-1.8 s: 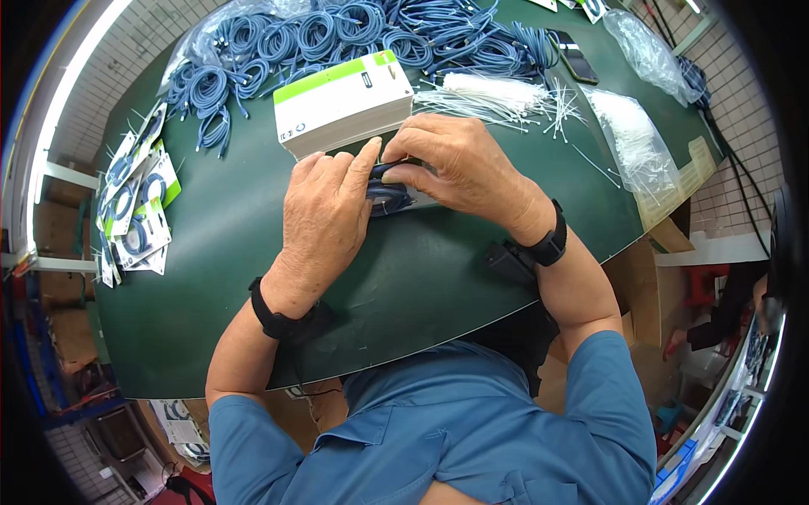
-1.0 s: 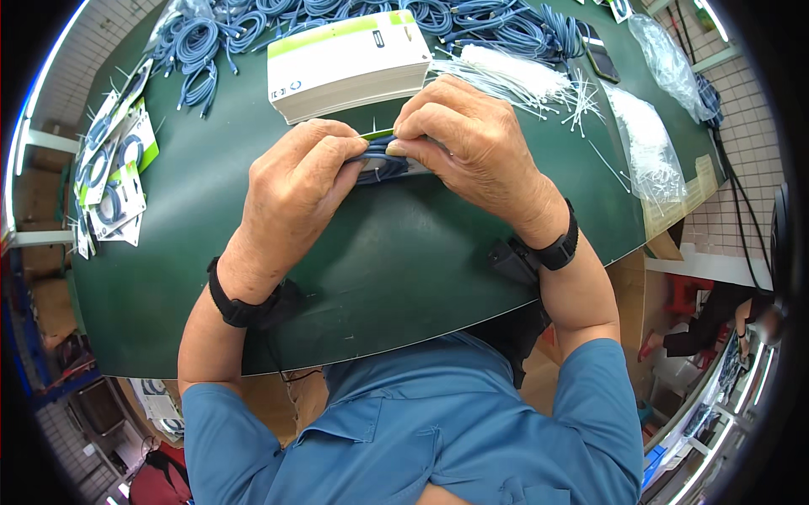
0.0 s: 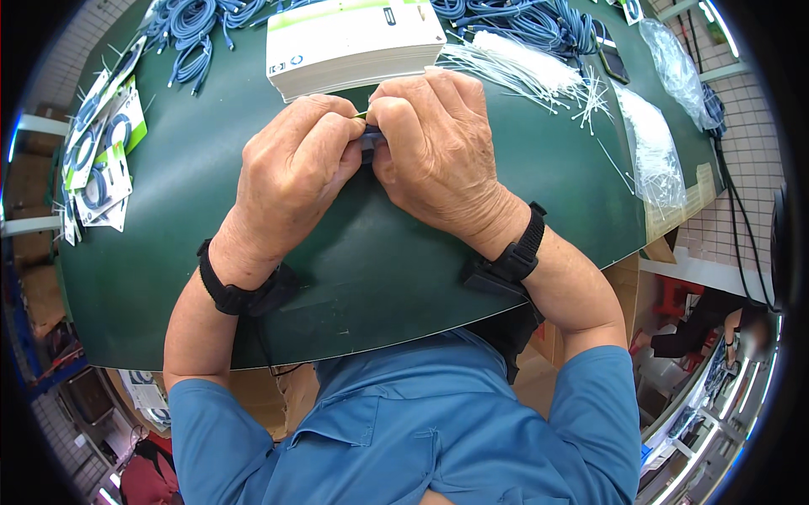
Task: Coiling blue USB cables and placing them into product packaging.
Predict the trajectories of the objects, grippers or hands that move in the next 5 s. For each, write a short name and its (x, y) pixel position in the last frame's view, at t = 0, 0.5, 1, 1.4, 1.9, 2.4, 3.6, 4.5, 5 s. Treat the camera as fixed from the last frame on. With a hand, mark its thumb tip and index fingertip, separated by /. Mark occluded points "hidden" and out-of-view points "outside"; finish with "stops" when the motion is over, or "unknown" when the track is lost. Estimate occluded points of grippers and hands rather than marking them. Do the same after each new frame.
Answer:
green and white packaging card with coiled blue cable: (369, 139) (374, 139) (398, 131) (416, 156) (418, 156) (433, 177) (435, 186) (433, 173) (434, 176)
white zip tie: hidden hidden hidden hidden hidden (501, 111) (443, 70) (447, 79) (422, 98)
left hand: (348, 140)/(350, 128) (347, 138)/(349, 127) (348, 135)/(349, 129) (364, 156)/(366, 152) (365, 157)/(368, 153) (379, 173)/(385, 169) (390, 186)/(394, 183) (384, 175)/(391, 168) (384, 175)/(389, 174)
right hand: (389, 130)/(382, 117) (396, 130)/(385, 117) (500, 51)/(511, 39) (521, 100)/(523, 93) (508, 89)/(515, 87) (490, 77)/(495, 75) (437, 87)/(421, 79) (438, 77)/(438, 83) (414, 97)/(411, 103)

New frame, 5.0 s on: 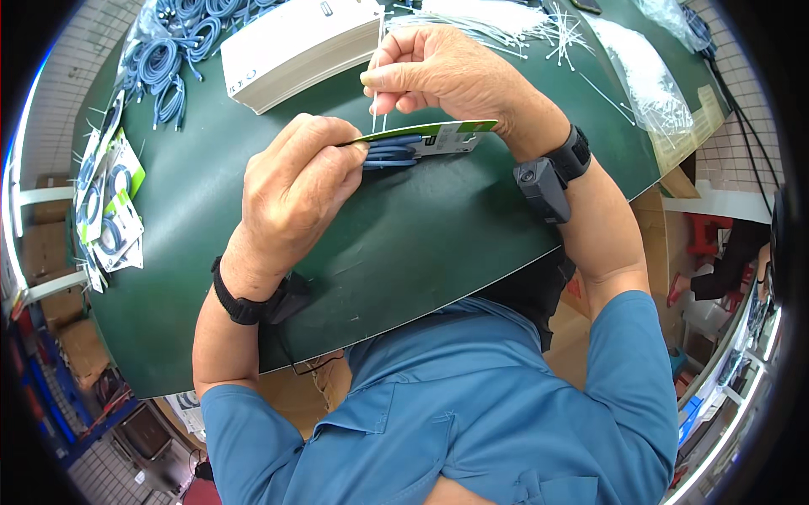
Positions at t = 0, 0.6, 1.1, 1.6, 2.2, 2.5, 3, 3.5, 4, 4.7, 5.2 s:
green and white packaging card with coiled blue cable: (402, 145) (402, 149) (391, 150) (401, 148) (389, 147) (369, 134) (251, 61) (275, 48) (315, 48) (324, 122) (339, 137)
white zip tie: (377, 74) (370, 79) (384, 115) (383, 154) (373, 79) (336, 66) (214, 30) hidden hidden (284, 71) (306, 78)
left hand: (355, 157)/(354, 154) (353, 157)/(351, 154) (368, 123)/(349, 139) (358, 155)/(348, 154) (355, 132)/(351, 115) (338, 118)/(334, 102) (244, 52)/(208, 72) (251, 83)/(236, 78) (280, 80)/(267, 78) (295, 107)/(293, 98) (315, 124)/(314, 113)
right hand: (366, 76)/(369, 82) (359, 100)/(365, 105) (375, 85)/(372, 91) (365, 102)/(364, 117) (390, 60)/(376, 72) outside (290, 274)/(274, 241) (265, 289)/(258, 257) (273, 292)/(259, 248) (368, 26)/(367, 18) (361, 60)/(355, 43)

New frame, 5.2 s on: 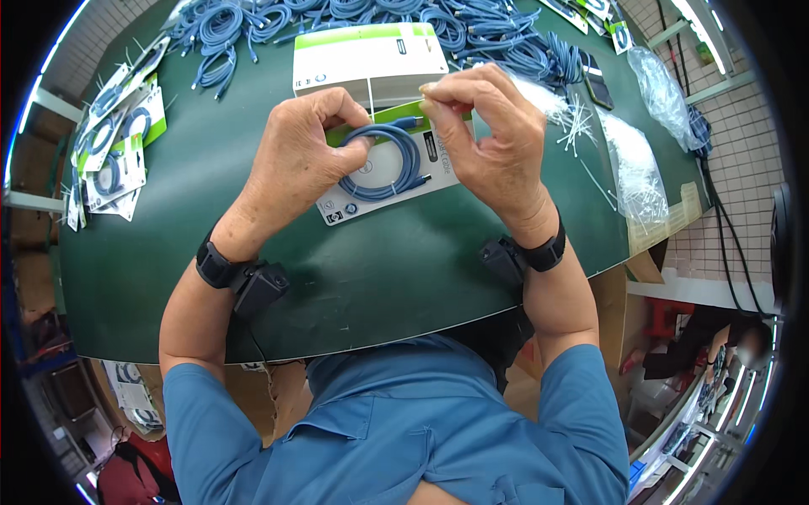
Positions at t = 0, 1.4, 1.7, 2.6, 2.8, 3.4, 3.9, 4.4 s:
green and white packaging card with coiled blue cable: (386, 160) (403, 202) (403, 202) (394, 196) (396, 185) (377, 172) (386, 175) (378, 178)
white zip tie: (370, 100) (397, 132) (397, 133) (395, 118) (415, 140) (386, 131) (389, 135) (393, 134)
left hand: (364, 142)/(365, 133) (383, 174)/(384, 163) (386, 178)/(385, 166) (377, 168)/(382, 151) (382, 154)/(395, 128) (365, 143)/(385, 114) (364, 148)/(380, 129) (354, 148)/(376, 128)
right hand: (428, 104)/(432, 89) (392, 121)/(399, 116) (392, 116)/(399, 110) (397, 122)/(386, 112) (407, 135)/(383, 127) (400, 161)/(378, 148) (395, 163)/(385, 157) (402, 160)/(401, 164)

